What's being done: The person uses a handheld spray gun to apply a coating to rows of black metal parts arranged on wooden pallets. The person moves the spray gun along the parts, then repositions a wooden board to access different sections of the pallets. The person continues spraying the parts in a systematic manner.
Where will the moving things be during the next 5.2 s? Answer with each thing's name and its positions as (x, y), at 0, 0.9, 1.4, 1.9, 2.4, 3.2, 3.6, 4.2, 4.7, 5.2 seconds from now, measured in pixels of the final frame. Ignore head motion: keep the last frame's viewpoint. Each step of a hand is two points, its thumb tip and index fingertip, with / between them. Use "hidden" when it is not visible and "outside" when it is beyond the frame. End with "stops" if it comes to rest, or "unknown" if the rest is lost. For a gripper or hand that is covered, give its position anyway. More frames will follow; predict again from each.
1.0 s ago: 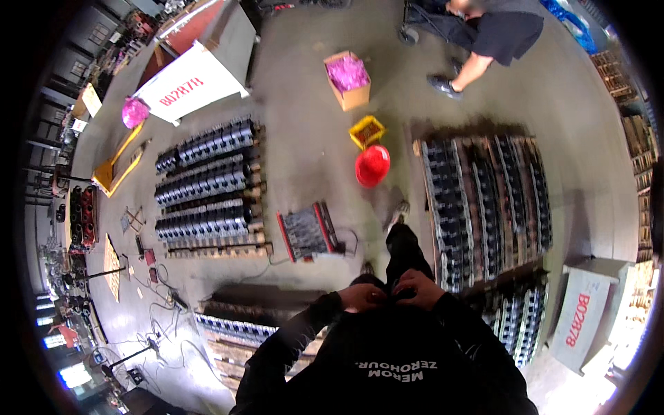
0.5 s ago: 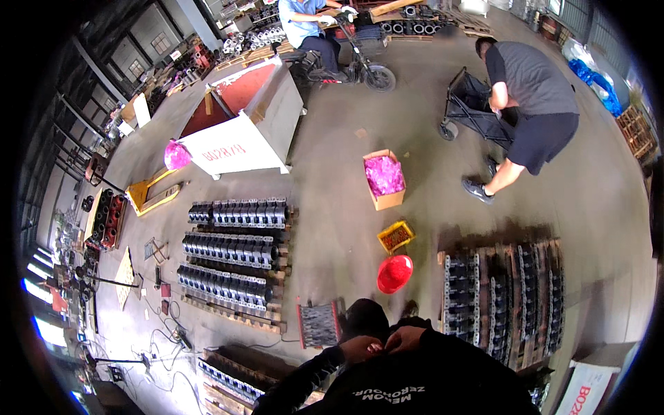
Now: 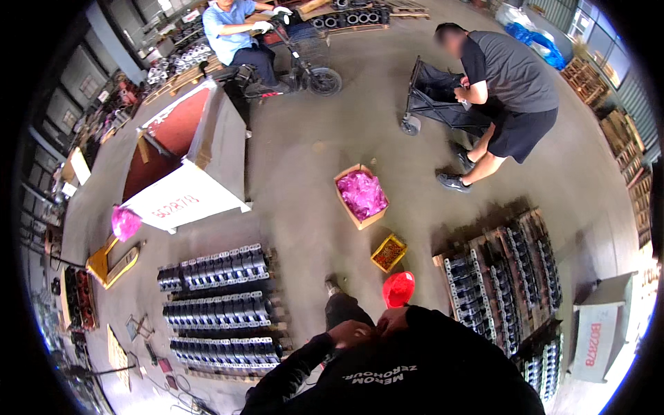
left hand: (365, 341)/(372, 336) (292, 265)/(299, 262) (288, 198)/(292, 199) (284, 159)/(288, 164) (276, 141)/(282, 144) (272, 148)/(281, 147) (272, 125)/(275, 131) (237, 160)/(235, 167) (244, 157)/(241, 163) (218, 142)/(217, 145)
right hand: (383, 341)/(379, 338) (321, 253)/(316, 252) (308, 191)/(315, 195) (299, 167)/(300, 176) (300, 163)/(302, 175) (278, 156)/(285, 158) (328, 161)/(329, 163) (277, 252)/(272, 251) (269, 243)/(266, 243) (390, 105)/(420, 79)

